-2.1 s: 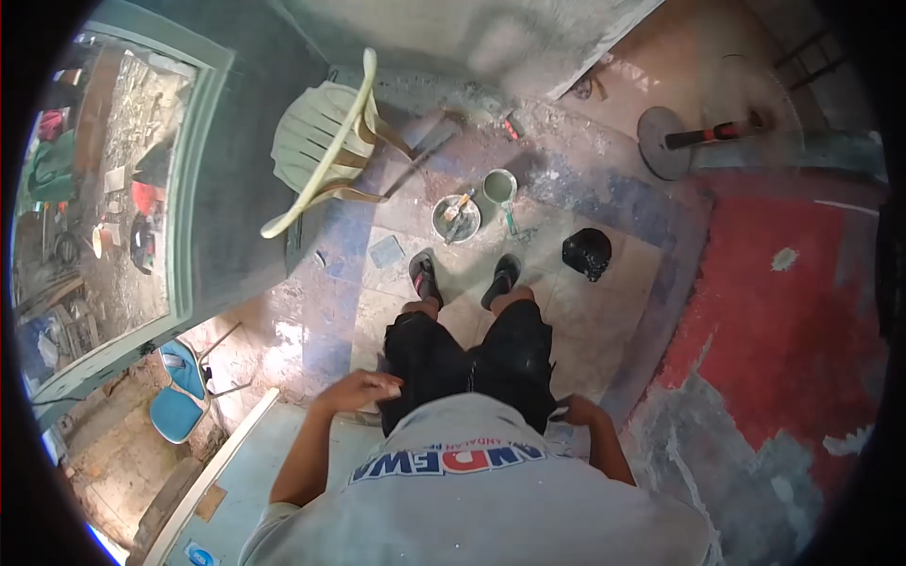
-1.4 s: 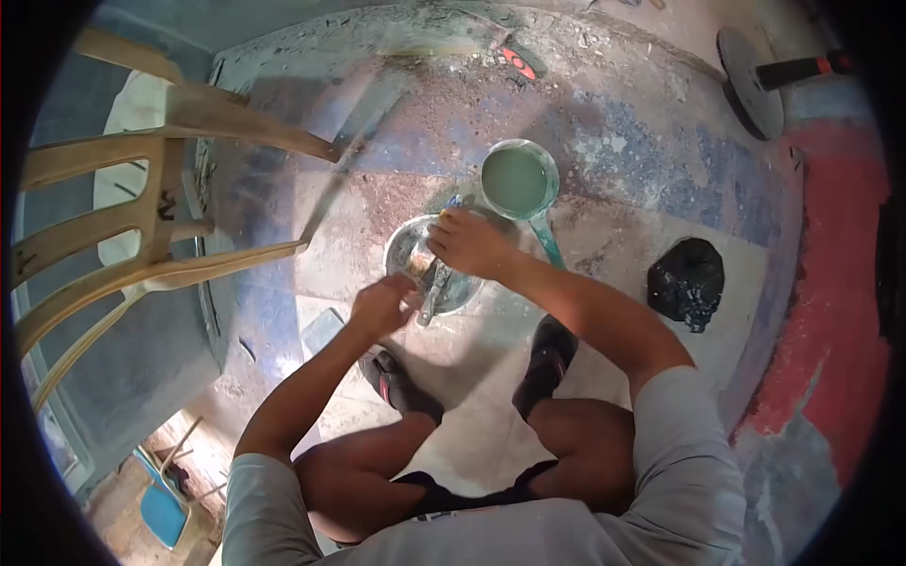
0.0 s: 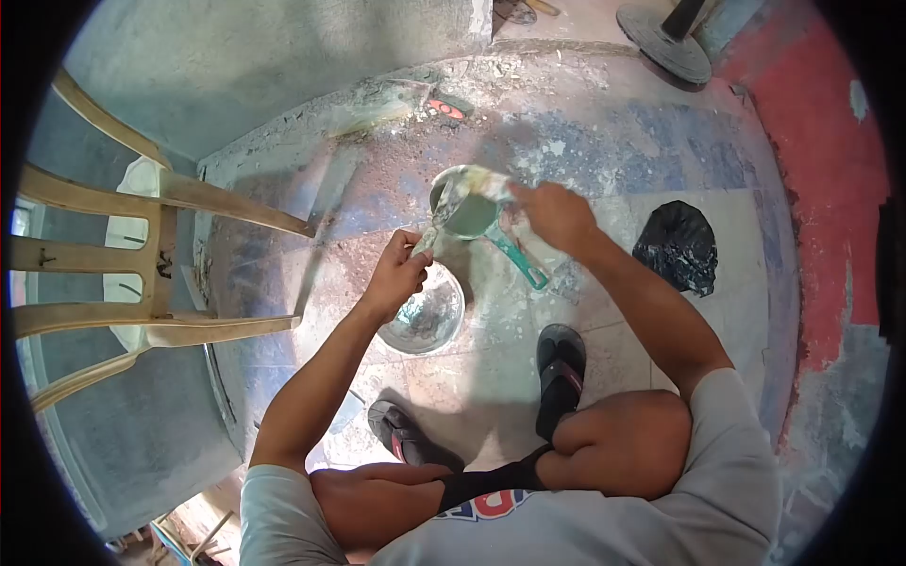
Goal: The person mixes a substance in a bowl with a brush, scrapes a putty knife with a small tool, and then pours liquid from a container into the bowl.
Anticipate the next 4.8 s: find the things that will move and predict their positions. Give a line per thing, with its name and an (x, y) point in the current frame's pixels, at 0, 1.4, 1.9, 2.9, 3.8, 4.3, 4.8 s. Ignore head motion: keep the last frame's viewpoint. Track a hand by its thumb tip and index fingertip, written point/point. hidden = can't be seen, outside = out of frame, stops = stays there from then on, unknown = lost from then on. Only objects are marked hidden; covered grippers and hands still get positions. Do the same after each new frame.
paint brush with yellow handle: (491, 185) (466, 187) (458, 224) (386, 312) (397, 306) (415, 274) (394, 317)
metal putty knife: (433, 231) (427, 235) (408, 279) (404, 350) (406, 344) (403, 338) (407, 348)
left hand: (432, 253)/(426, 247) (428, 254)/(425, 240) (407, 304)/(413, 275) (413, 356)/(415, 325) (413, 354)/(414, 345) (411, 352)/(411, 332) (413, 346)/(414, 343)
right hand: (526, 205)/(510, 191) (496, 216)/(484, 191) (483, 248)/(472, 215) (456, 321)/(419, 316) (458, 319)/(423, 310) (471, 292)/(443, 273) (447, 336)/(418, 328)

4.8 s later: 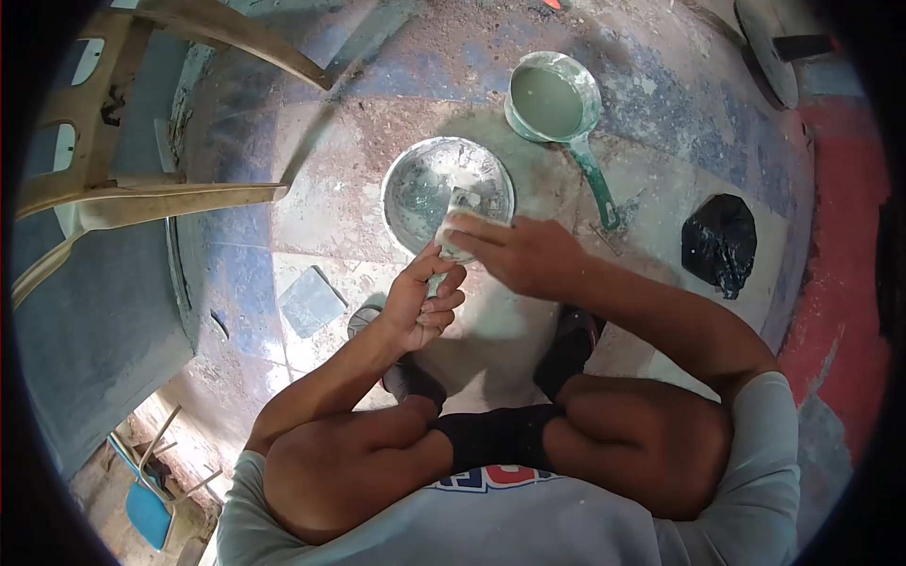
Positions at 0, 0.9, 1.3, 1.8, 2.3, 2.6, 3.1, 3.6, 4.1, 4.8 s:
paint brush with yellow handle: (470, 224) (470, 214) (478, 204) (476, 208) (465, 213) (480, 209) (483, 199) (470, 218) (481, 205) (480, 173)
metal putty knife: (442, 260) (439, 257) (442, 253) (443, 254) (441, 256) (441, 253) (442, 250) (439, 259) (447, 258) (439, 240)
left hand: (447, 257)/(448, 254) (444, 264)/(446, 240) (444, 264)/(448, 243) (443, 268)/(450, 238) (445, 274)/(450, 240) (442, 267)/(450, 240) (442, 264)/(448, 245) (444, 261)/(447, 238) (448, 273)/(454, 246) (435, 258)/(441, 218)
right hand: (494, 255)/(461, 236) (501, 247)/(468, 230) (504, 232)/(478, 211) (504, 241)/(477, 216) (503, 248)/(472, 227) (508, 238)/(479, 217) (519, 222)/(485, 203) (489, 247)/(454, 233) (498, 236)/(469, 219) (501, 204)/(467, 179)

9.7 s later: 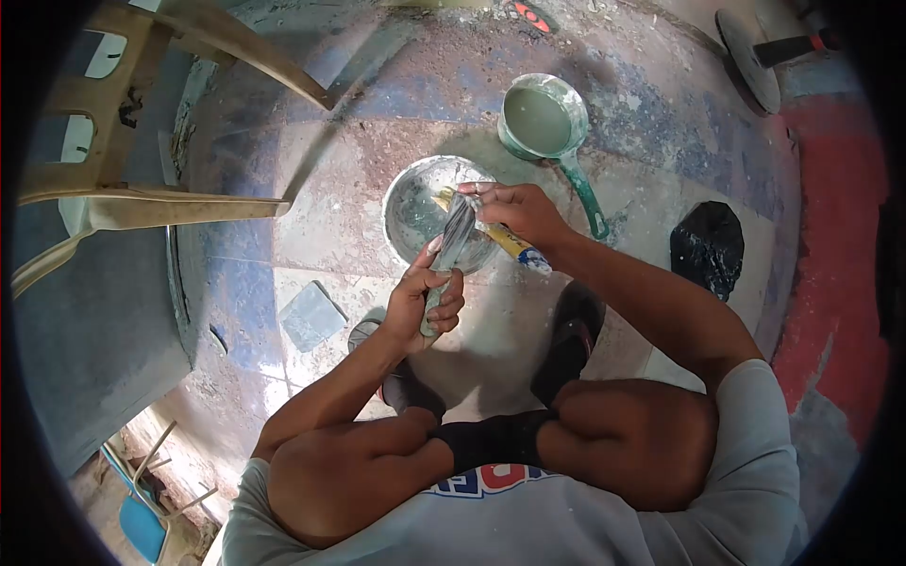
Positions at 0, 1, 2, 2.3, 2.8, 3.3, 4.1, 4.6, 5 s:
paint brush with yellow handle: (498, 233) (497, 237) (471, 209) (483, 198) (493, 182) (492, 175) (476, 185) (468, 220) (495, 229)
metal putty knife: (447, 255) (447, 259) (434, 266) (431, 258) (432, 260) (429, 266) (434, 248) (390, 301) (346, 303)
left hand: (442, 275)/(451, 235) (441, 278)/(452, 239) (434, 274)/(444, 244) (431, 270)/(440, 239) (428, 272)/(438, 249) (424, 255)/(430, 235) (429, 270)/(431, 253) (389, 312)/(393, 294) (351, 309)/(354, 303)
right hand: (476, 216)/(473, 222) (470, 214)/(472, 213) (492, 238)/(451, 204) (497, 233)/(459, 205) (503, 225)/(471, 194) (505, 221)/(472, 187) (510, 222)/(476, 197) (485, 243)/(455, 228) (532, 234)/(513, 219)

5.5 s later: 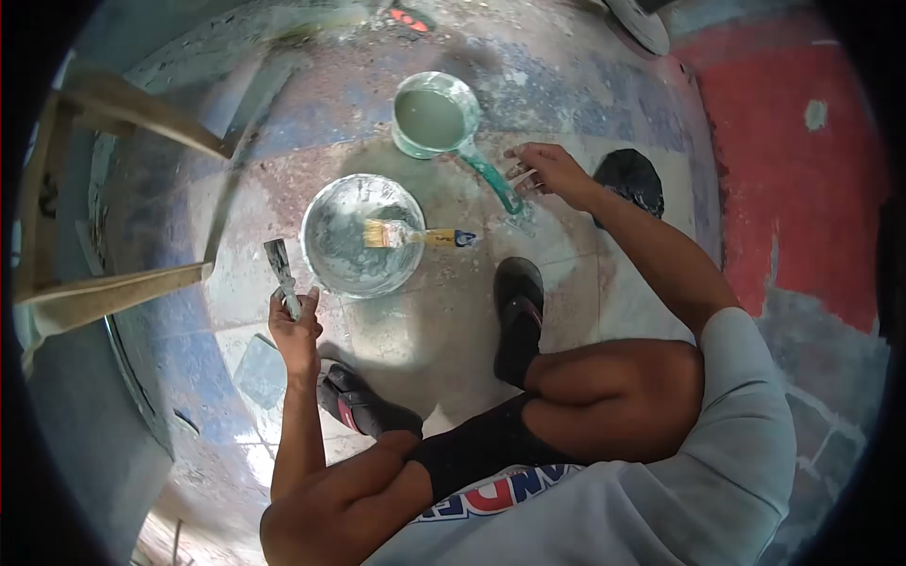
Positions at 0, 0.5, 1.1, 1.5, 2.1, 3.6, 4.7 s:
metal putty knife: (285, 279) (311, 300) (314, 349) (313, 348) (309, 353) (317, 364) (301, 365)
triangular glass shard scraper: (518, 215) (521, 209) (365, 369) (322, 359) (316, 349) (304, 330) (281, 312)
left hand: (311, 292)/(300, 291) (314, 320)/(315, 313) (335, 361)/(328, 350) (334, 368)/(326, 354) (327, 365)/(325, 358) (331, 366)/(329, 354) (321, 386)/(315, 367)
right hand: (517, 152)/(509, 160) (539, 218)/(532, 188) (413, 359)/(393, 354) (350, 370)/(329, 365) (335, 357)/(316, 350) (320, 340)/(312, 330) (296, 318)/(284, 307)

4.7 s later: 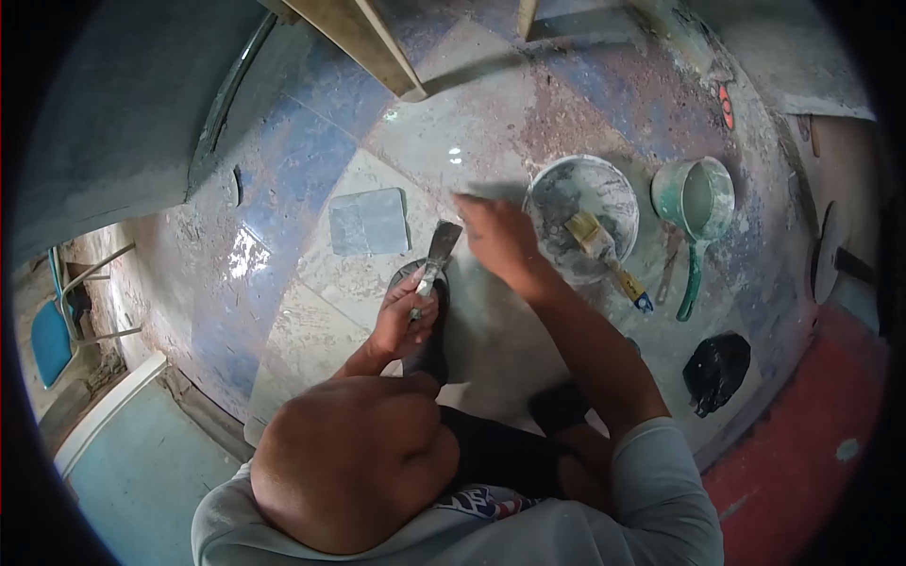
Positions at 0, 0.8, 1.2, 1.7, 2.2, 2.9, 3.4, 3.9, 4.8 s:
paint brush with yellow handle: (607, 258) (607, 258) (607, 258) (607, 258) (607, 248) (614, 217) (549, 218) (581, 186) (642, 205)
metal putty knife: (435, 262) (419, 226) (396, 216) (343, 231) (370, 231) (414, 235) stops
round plaster-stained mixing bowl: (582, 219) (582, 219) (582, 219) (582, 219) (582, 219) (583, 217) (605, 218) (648, 208) (643, 228)
triangular glass shard scraper: (462, 202) (448, 161) (408, 205) (451, 206) (474, 187) (474, 187) (474, 187) hidden hidden
left hand: (425, 292)/(435, 271) (419, 259)/(421, 233) (396, 251)/(397, 228) (341, 236)/(355, 233) (353, 248)/(343, 222) (530, 205)/(522, 171) (534, 208)/(547, 162) (557, 139)/(578, 144) (573, 147)/(585, 167)
right hand: (467, 220)/(463, 199) (466, 185)/(452, 155) (432, 223)/(412, 193) (456, 209)/(477, 161) (626, 313)/(617, 288) (638, 276)/(638, 240) (598, 263)/(581, 230) (637, 244)/(624, 215) (690, 263)/(695, 241)

